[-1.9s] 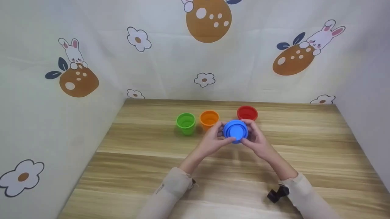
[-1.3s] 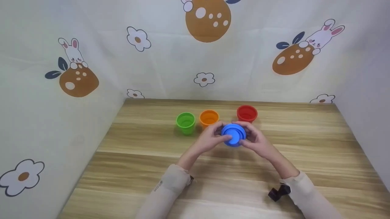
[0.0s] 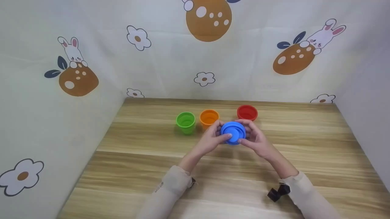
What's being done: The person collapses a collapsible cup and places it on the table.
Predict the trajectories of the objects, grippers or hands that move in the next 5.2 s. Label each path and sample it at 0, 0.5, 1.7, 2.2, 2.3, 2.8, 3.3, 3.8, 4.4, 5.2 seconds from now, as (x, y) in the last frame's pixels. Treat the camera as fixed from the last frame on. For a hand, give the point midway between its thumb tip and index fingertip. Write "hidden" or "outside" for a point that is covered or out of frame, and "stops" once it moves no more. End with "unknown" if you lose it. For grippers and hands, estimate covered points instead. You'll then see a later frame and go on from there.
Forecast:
left hand: (228, 133) (228, 133) (228, 134) (226, 132) (226, 132) (224, 133) (224, 131) (224, 130) (224, 130) (221, 127)

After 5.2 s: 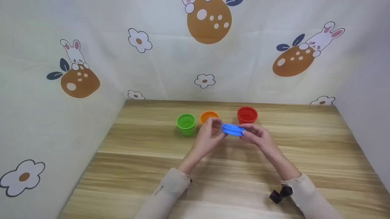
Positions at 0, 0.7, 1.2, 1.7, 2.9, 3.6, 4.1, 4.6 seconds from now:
blue collapsible cup: (233, 130) (234, 133) (231, 138) (231, 142) (229, 147) stops
left hand: (222, 129) (221, 134) (222, 138) (223, 143) (231, 128) (238, 122) stops
right hand: (239, 131) (239, 135) (236, 140) (235, 143) (252, 129) (252, 121) (251, 119) (252, 117)

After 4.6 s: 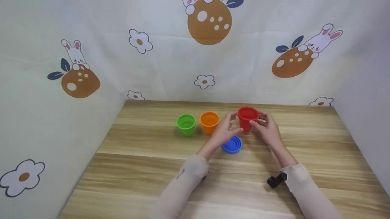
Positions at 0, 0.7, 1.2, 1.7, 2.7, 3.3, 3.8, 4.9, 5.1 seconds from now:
red collapsible cup: (247, 118) (244, 123) (238, 133) (235, 141) stops
left hand: (238, 122) (232, 120) (229, 127) (226, 134) (227, 137) (226, 136) (227, 139) (228, 136) (227, 136)
right hand: (252, 118) (249, 120) (244, 128) (237, 134) (237, 138) stops

